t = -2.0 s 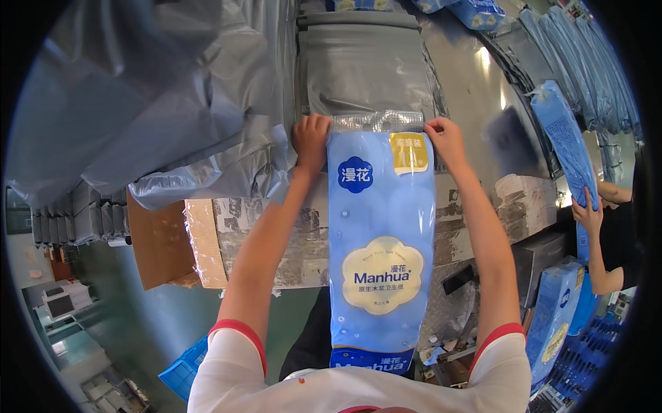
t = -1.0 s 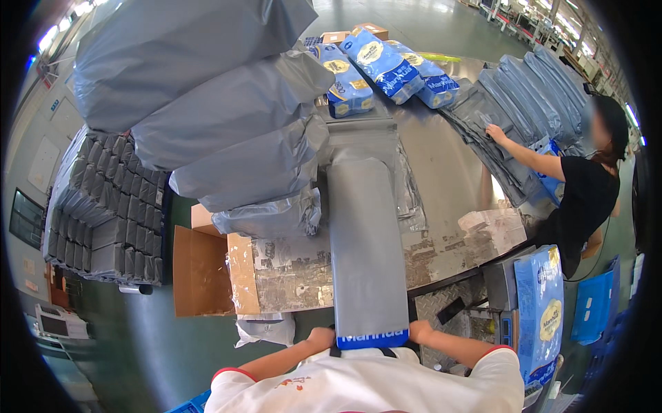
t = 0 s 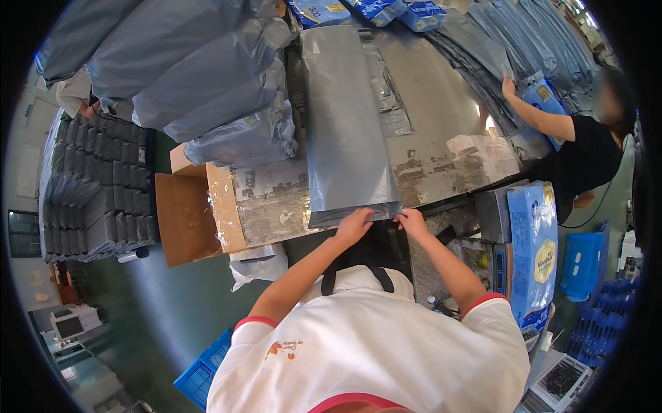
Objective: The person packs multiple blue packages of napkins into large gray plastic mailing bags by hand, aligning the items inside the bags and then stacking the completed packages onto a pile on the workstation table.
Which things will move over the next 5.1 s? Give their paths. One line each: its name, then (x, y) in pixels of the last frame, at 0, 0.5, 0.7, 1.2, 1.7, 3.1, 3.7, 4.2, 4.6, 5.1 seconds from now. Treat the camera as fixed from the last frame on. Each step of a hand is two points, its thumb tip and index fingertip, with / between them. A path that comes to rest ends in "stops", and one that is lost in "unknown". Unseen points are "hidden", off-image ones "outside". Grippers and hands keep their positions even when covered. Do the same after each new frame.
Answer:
gray plastic mailing bag: (346, 124) (343, 124) (347, 126) (342, 109) (349, 105) hidden outside outside outside hidden
blue Manhua napkin pack: (534, 255) (534, 255) (534, 255) (534, 255) (534, 255) (534, 255) (517, 181) (442, 137) (454, 122) (363, 165)
left hand: (371, 223)/(370, 215) (294, 230)/(293, 228) (187, 244)/(181, 245) (311, 212)/(326, 201) (311, 162)/(312, 161) unknown
right hand: (397, 216)/(398, 219) (402, 216)/(399, 219) (413, 211)/(408, 202) (399, 202)/(389, 197) (382, 154)/(383, 154) unknown

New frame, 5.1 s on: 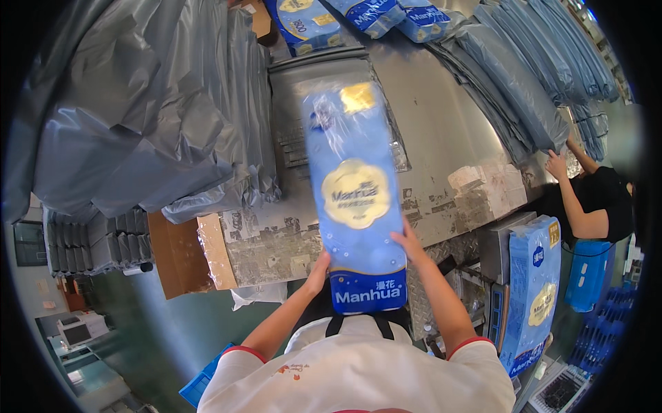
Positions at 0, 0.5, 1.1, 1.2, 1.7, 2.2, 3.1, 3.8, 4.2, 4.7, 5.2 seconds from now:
blue Manhua napkin pack: (355, 201) (336, 209) (345, 204) (345, 204) (345, 204) hidden hidden hidden hidden hidden hidden
gray plastic mailing bag: (300, 88) (300, 88) (322, 59) (322, 65) (321, 90) (340, 186) (338, 159) (333, 159) (335, 140) (334, 135) (323, 146)
left hand: (326, 252)/(335, 244) (277, 160)/(273, 149) (286, 115)/(283, 112) (285, 129)/(283, 126) (297, 155)/(297, 158) (324, 295)/(323, 289) (258, 295)/(263, 296) (308, 250)/(324, 242) (297, 234)/(302, 234) (310, 191)/(316, 190) (301, 230)/(285, 195)
right hand: (396, 228)/(396, 213) (369, 136)/(373, 132) (367, 107)/(367, 103) (369, 115)/(369, 110) (375, 141)/(378, 144) (393, 286)/(397, 283) (402, 245)/(398, 248) (395, 245)/(380, 242) (399, 214)/(398, 220) (384, 173)/(376, 172) (392, 199)/(375, 191)

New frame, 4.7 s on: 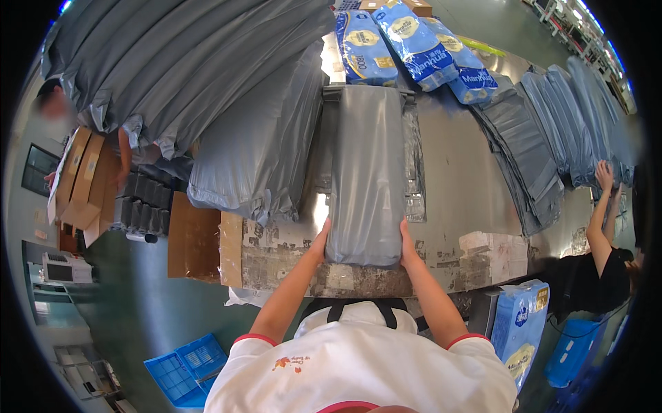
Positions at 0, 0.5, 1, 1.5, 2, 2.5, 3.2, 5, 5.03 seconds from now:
gray plastic mailing bag: (367, 176) (358, 189) (233, 112) (219, 129) stops
blue Manhua 1800 napkin pack: (365, 50) (365, 50) (365, 50) (365, 50) (365, 47) (361, 41) (366, 217) (349, 297) (349, 297)
gray plastic mailing bag: hidden hidden (367, 148) (367, 148) (367, 148) (367, 148) (367, 148) (361, 193) (364, 202)
left hand: (333, 221)/(337, 220) (321, 258)/(313, 223) (170, 149)/(194, 146) (264, 250)/(268, 249) (323, 240)/(325, 238) (331, 234)/(334, 232) (335, 137)/(322, 128) (318, 259)/(315, 258) (317, 272)/(314, 271)
right hand: (403, 222)/(396, 218) (404, 250)/(392, 238) (253, 156)/(281, 137) (393, 178)/(391, 179) (394, 97)/(401, 96) (390, 76)/(399, 82) (384, 229)/(402, 205) (397, 268)/(400, 270) (396, 282)/(398, 283)

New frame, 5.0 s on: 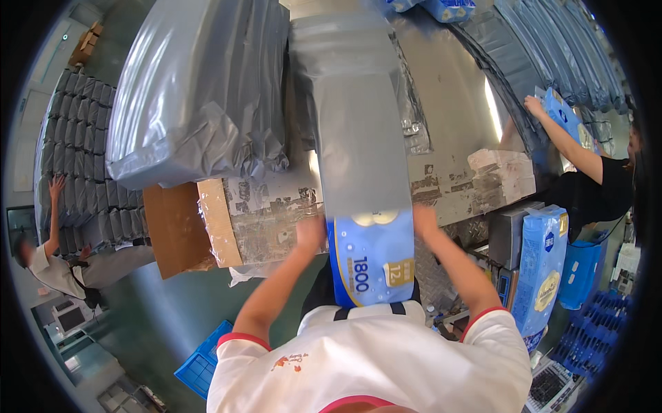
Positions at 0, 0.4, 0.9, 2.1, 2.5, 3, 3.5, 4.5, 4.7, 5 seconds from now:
blue Manhua 1800 napkin pack: (370, 248) (361, 236) hidden hidden hidden hidden hidden hidden hidden hidden
gray plastic mailing bag: (357, 134) (358, 131) (359, 124) (357, 118) (357, 116) (359, 120) (358, 97) (337, 28) (147, 11) (129, 29)
left hand: (321, 224)/(318, 224) (326, 235)/(322, 236) (322, 242)/(322, 249) (367, 237)/(368, 226) (372, 239)/(370, 235) (235, 226)/(231, 213) (310, 203)/(316, 195) (291, 202)/(248, 127) (78, 175)/(106, 137) (92, 144)/(107, 126)
right hand: (409, 216)/(412, 218) (404, 223)/(408, 220) (410, 223)/(408, 227) (398, 226)/(390, 228) (406, 224)/(399, 226) (428, 210)/(420, 195) (419, 186)/(418, 190) (440, 145)/(409, 122) (300, 48)/(275, 49) (219, 127)/(229, 86)

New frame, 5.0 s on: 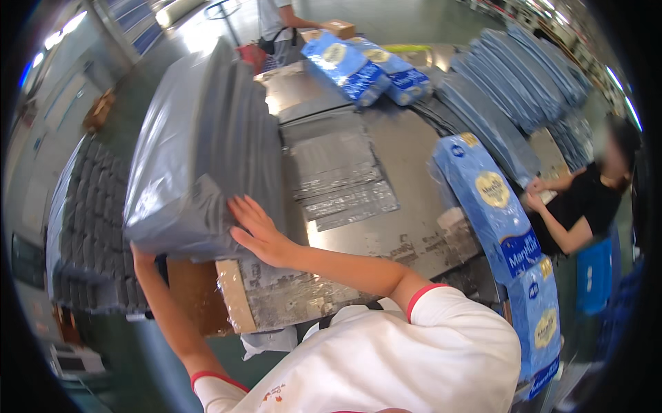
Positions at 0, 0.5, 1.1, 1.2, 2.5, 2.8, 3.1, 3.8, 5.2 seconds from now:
gray plastic mailing bag: (176, 150) (217, 131) stops
blue Manhua napkin pack: (488, 201) (488, 204) (428, 210) (429, 206) (351, 257) (351, 257) (351, 257) hidden hidden
gray plastic mailing bag: (331, 157) (331, 157) (331, 157) (331, 157) (326, 148) (324, 146) (333, 173) (340, 193) (338, 192)
left hand: (136, 219)/(146, 208) (309, 293)/(313, 292) (393, 227)/(396, 229) (398, 228)/(393, 223) (296, 181)/(290, 176) (299, 186)/(300, 192) (311, 234)/(310, 235) (314, 283)/(315, 289) (312, 275)/(331, 267)
right hand: (242, 225)/(245, 196) (519, 206)/(524, 214) (454, 225)/(441, 223) (452, 220)/(439, 219) (365, 166)/(365, 161) (366, 172)/(367, 171) (380, 216)/(382, 217) (394, 271)/(398, 276) (390, 262)/(374, 265)

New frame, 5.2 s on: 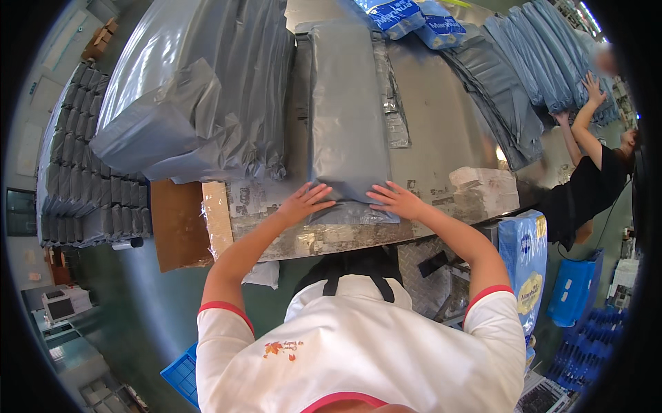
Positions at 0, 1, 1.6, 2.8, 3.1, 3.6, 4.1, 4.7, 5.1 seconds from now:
gray plastic mailing bag: (349, 119) (349, 96) (291, 27) (148, 17) stops
blue Manhua napkin pack: (389, 14) (389, 14) (389, 14) (389, 14) (389, 14) outside (402, 34) (406, 159) (351, 164)
left hand: (306, 206)/(328, 200) (317, 138)/(320, 141) (147, 139)/(161, 84) (351, 167)/(355, 175) (337, 149)/(348, 171) (341, 151)/(352, 175) (343, 144)/(352, 166) (368, 161)/(373, 159) (306, 180)/(320, 183)
right hand: (392, 206)/(375, 206) (382, 128)/(372, 131) (409, 74)/(359, 64) (445, 123)/(445, 122) (411, 50)/(422, 58) (408, 16)/(415, 25) (445, 96)/(423, 98) (436, 163)/(419, 159) (386, 169)/(377, 172)

